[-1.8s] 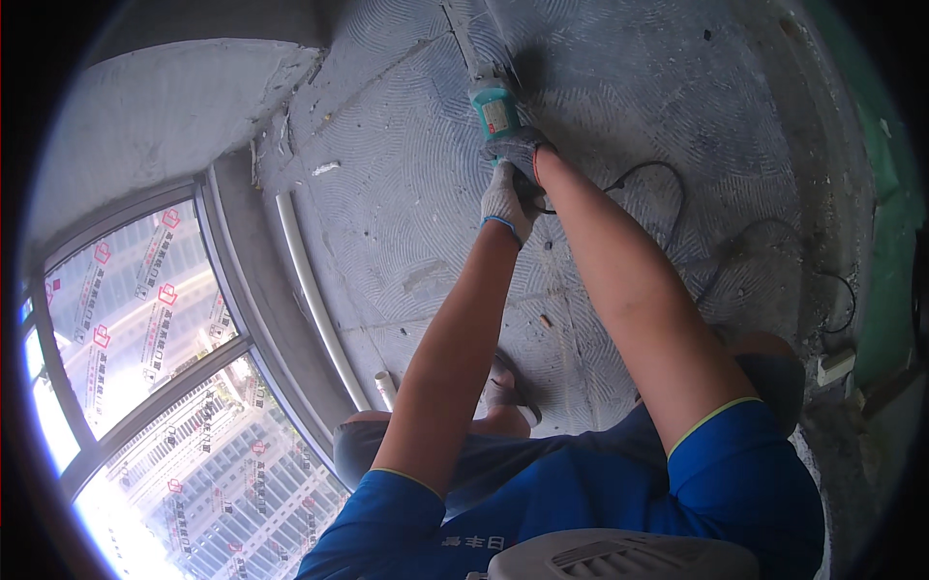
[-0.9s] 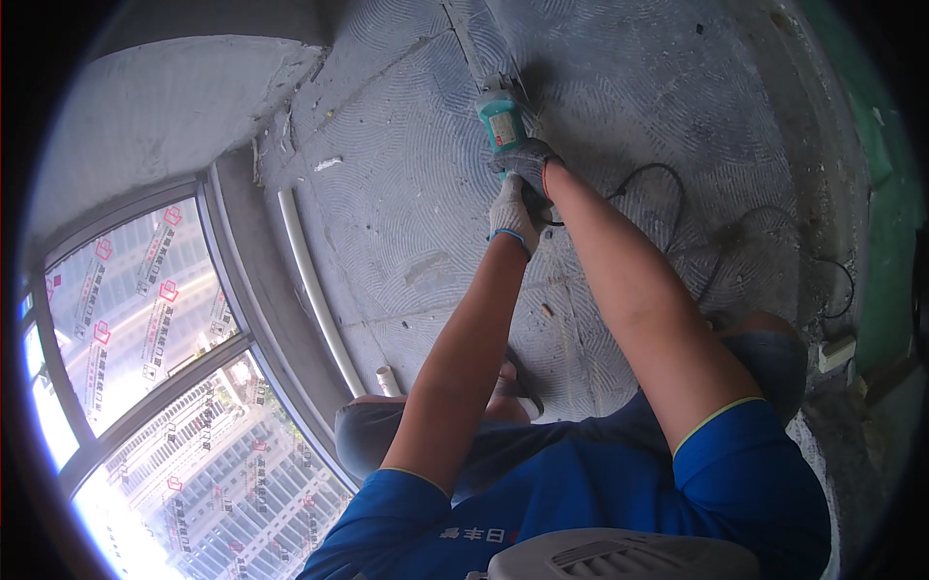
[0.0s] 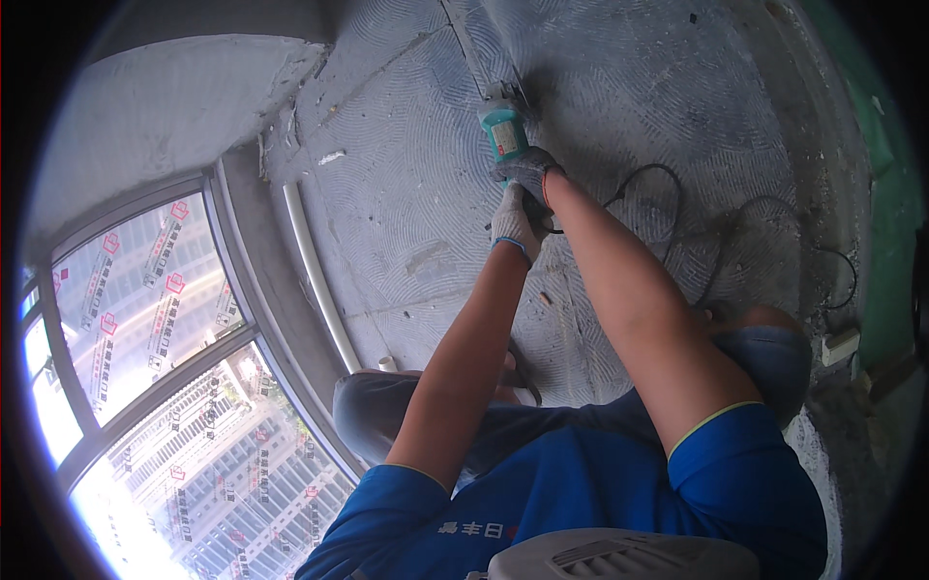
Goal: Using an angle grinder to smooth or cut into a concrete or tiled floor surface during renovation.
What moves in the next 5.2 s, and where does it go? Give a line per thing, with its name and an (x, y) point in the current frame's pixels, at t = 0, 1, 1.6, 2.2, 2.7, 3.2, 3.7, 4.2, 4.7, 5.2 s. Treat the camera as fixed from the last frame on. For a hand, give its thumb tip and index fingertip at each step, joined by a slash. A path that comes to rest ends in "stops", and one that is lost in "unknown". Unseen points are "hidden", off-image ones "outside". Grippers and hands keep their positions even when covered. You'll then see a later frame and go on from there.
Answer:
teal angle grinder: (507, 138) (510, 154) (518, 167) (517, 169) (525, 179) (526, 190) (528, 194) (531, 198) stops
left hand: (516, 179)/(531, 185) (519, 199)/(534, 204) (524, 212)/(537, 217) unknown
right hand: (495, 172)/(506, 169) (502, 191)/(513, 186) (505, 206)/(517, 202) (503, 204)/(513, 201) (510, 212)/(521, 207) (513, 222)/(526, 214) (514, 229)/(528, 217) stops

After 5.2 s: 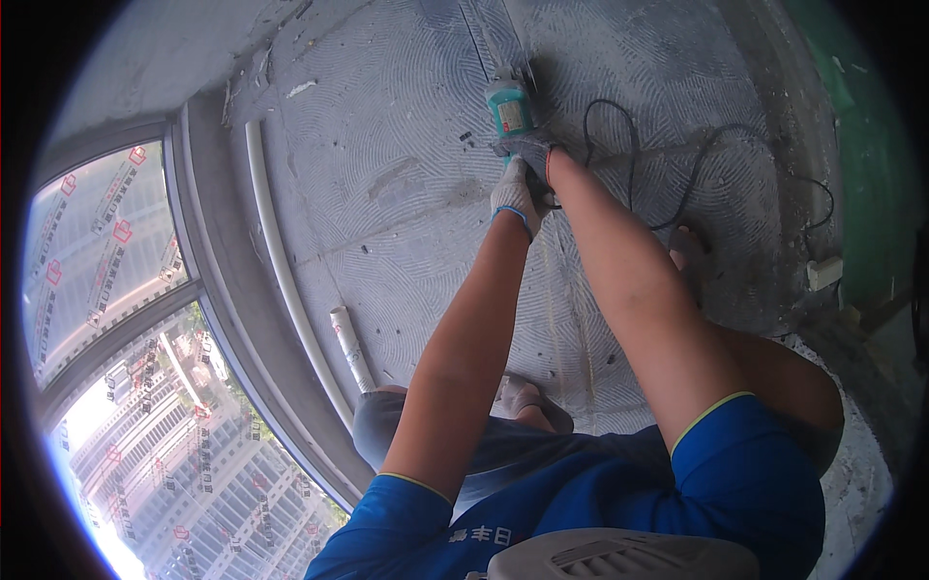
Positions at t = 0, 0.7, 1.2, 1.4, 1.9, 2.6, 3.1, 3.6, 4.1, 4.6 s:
teal angle grinder: (511, 116) (506, 100) outside outside (816, 86) (873, 201) (640, 120) (499, 144) (323, 53) outside
black power cord: (617, 103) (617, 103) (678, 143) (728, 197) (852, 341) outside outside (730, 401) (811, 364) hidden
left hand: (518, 153)/(531, 161) (517, 149)/(538, 149) (672, 178)/(671, 134) (709, 252)/(737, 217) (835, 413)/(836, 381) (803, 291)/(808, 250) (693, 206)/(712, 177) (479, 134)/(575, 119) (281, 38)/(318, 8) (649, 55)/(667, 58)
right hand: (495, 147)/(505, 143) (493, 141)/(506, 131) outside unknown

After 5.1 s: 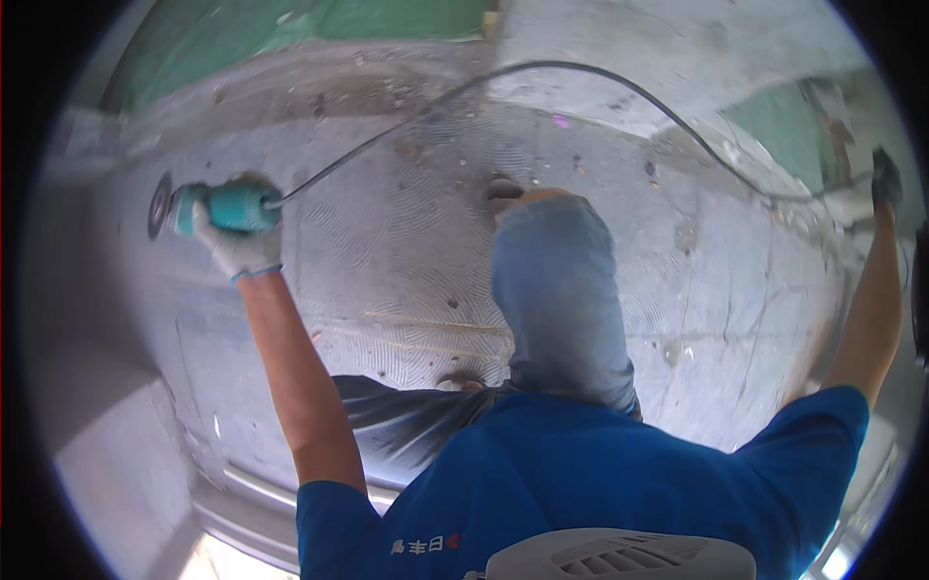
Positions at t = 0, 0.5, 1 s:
teal angle grinder: (221, 207) (290, 241) (306, 285)
black power cord: (581, 67) (543, 139) (402, 261)
left hand: (240, 220)/(262, 198) (281, 225)/(303, 216) (311, 269)/(322, 274)

